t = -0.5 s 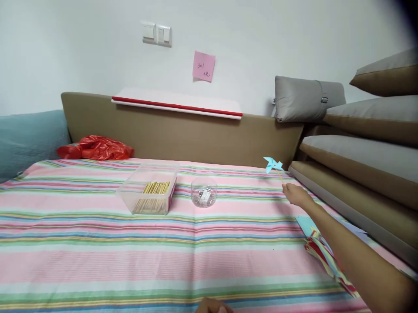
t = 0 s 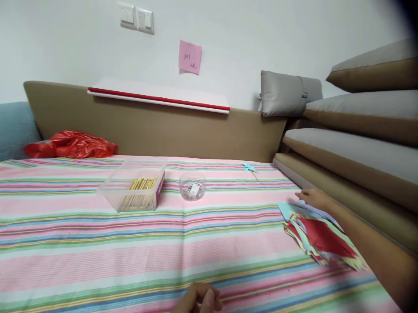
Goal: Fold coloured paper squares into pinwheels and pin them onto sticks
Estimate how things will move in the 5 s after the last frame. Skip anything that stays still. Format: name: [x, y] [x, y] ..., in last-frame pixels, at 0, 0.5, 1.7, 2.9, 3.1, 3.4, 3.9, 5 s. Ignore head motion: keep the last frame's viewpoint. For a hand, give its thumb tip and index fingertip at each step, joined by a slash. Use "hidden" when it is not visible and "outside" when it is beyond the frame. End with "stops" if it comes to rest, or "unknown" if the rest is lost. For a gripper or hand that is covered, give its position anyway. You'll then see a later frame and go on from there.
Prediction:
red pinwheel paper: [324, 237] [318, 236] [333, 215] [210, 264] [211, 264] [217, 261] [220, 264] [231, 290]
right hand: [297, 194]/[301, 197] [314, 244]/[308, 222] [358, 226]/[339, 210] [229, 299]/[221, 296] [231, 298]/[225, 308] [231, 287]/[227, 291] [229, 277]/[229, 280] [237, 294]/[229, 287]

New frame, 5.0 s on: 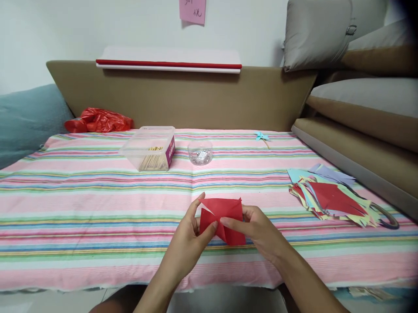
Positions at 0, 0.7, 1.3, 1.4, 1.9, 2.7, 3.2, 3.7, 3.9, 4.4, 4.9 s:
red pinwheel paper: [221, 220] [218, 206] [204, 201] [205, 202] [212, 203] [216, 206] [221, 213] [224, 223] [231, 202] [218, 208] [204, 203]
left hand: [220, 219]/[207, 194] [216, 208]/[215, 214] [202, 202]/[202, 208] [203, 202]/[202, 209] [211, 207]/[207, 218] [217, 210]/[209, 224] [220, 214]/[216, 225] [223, 221]/[218, 231] [218, 211]/[217, 208] [216, 209]/[215, 218] [201, 201]/[201, 209]
right hand: [223, 218]/[219, 217] [222, 205]/[216, 204] [227, 218]/[216, 215] [222, 221]/[215, 221] [220, 214]/[221, 217] [222, 213]/[226, 221] [239, 199]/[224, 203] [224, 218]/[221, 217] [231, 202]/[224, 201] [221, 207]/[216, 205] [224, 220]/[216, 219]

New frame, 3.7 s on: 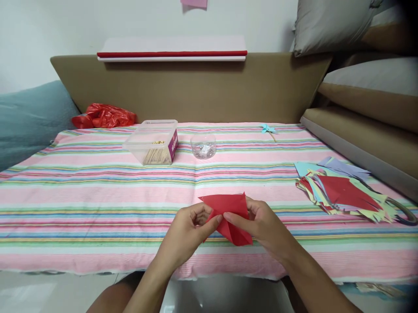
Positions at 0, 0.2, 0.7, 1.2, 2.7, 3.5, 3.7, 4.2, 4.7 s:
red pinwheel paper: [226, 216] [233, 194] [219, 200] [206, 196] [216, 202] [225, 214] [227, 217] [232, 194] [216, 201]
left hand: [225, 213]/[220, 223] [219, 204]/[218, 201] [218, 201]/[217, 210] [202, 193]/[203, 202] [217, 202]/[215, 214] [224, 211]/[209, 228] [225, 215]/[217, 229] [223, 206]/[222, 200] [213, 199]/[214, 207]
right hand: [226, 211]/[222, 210] [233, 195]/[226, 194] [222, 199]/[218, 197] [225, 212]/[218, 211] [223, 206]/[226, 213] [234, 203]/[225, 204] [228, 217]/[225, 216] [234, 195]/[228, 196] [225, 200]/[220, 204]

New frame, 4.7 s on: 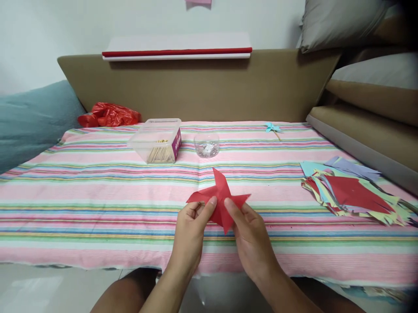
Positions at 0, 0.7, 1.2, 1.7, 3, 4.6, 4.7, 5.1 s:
red pinwheel paper: [220, 200] [211, 199] [220, 201] [223, 201] [223, 207] [148, 165] stops
left hand: [217, 198]/[218, 205] [211, 195]/[211, 203] [219, 201]/[215, 217] [221, 202]/[215, 219] [224, 205]/[205, 223] [146, 163]/[150, 179] [145, 163]/[150, 179] [147, 162]/[153, 173]
right hand: [229, 199]/[224, 202] [225, 212]/[219, 214] [227, 204]/[229, 209] [227, 206]/[230, 211] [226, 206]/[223, 209] [196, 145]/[198, 141] [197, 146]/[199, 142] [204, 141]/[207, 138]

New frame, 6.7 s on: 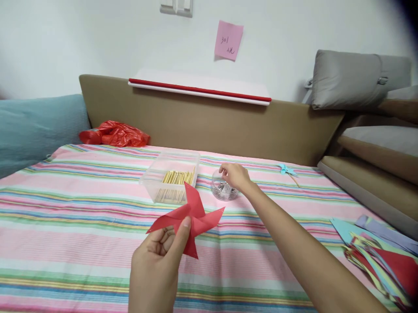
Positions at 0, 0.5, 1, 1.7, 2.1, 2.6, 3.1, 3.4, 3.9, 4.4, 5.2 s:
red pinwheel paper: [189, 220] [244, 228] [266, 234] [276, 238] [278, 242] [283, 245] [288, 246] [289, 246] [295, 247] [296, 246] [301, 254]
small metal pin: hidden hidden hidden [316, 252] [289, 253] [289, 252] [293, 255] [295, 257] [298, 256] hidden hidden
left hand: [193, 220]/[188, 229] [250, 230]/[225, 251] [272, 234]/[254, 249] [282, 239]/[269, 257] [287, 244]/[269, 266] [287, 246]/[281, 261] [294, 250]/[292, 256] [294, 251]/[289, 256] [301, 255]/[295, 276] [298, 255]/[290, 248] [300, 259]/[291, 255]
right hand: [221, 176]/[222, 173] [295, 245]/[282, 233] [286, 268]/[278, 244] [332, 256]/[318, 250] [298, 255]/[288, 258] [296, 254]/[291, 257] [302, 257]/[296, 262] [302, 256]/[298, 263] [304, 255]/[300, 262] [306, 254]/[308, 251] [309, 255]/[300, 258]

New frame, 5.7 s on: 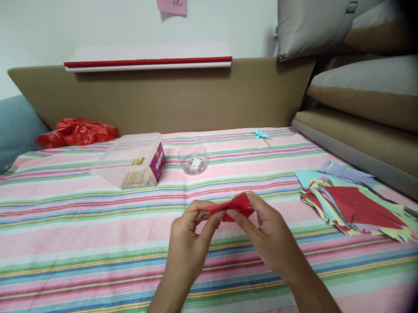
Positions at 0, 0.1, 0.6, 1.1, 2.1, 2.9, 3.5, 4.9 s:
red pinwheel paper: [227, 207] [227, 209] [225, 225] [220, 220] [232, 196] [229, 199] [273, 193] [262, 209]
wooden stick: hidden hidden hidden hidden hidden [137, 141] [231, 188] [247, 200]
left hand: [221, 211]/[222, 213] [219, 212]/[222, 213] [211, 221]/[222, 218] [213, 219]/[219, 214] unknown
right hand: [230, 205]/[229, 214] [231, 206]/[229, 215] [234, 214]/[226, 216] [227, 213]/[223, 217] [237, 195]/[234, 200] [231, 199]/[231, 206] [270, 198]/[256, 182] [266, 204]/[264, 200]

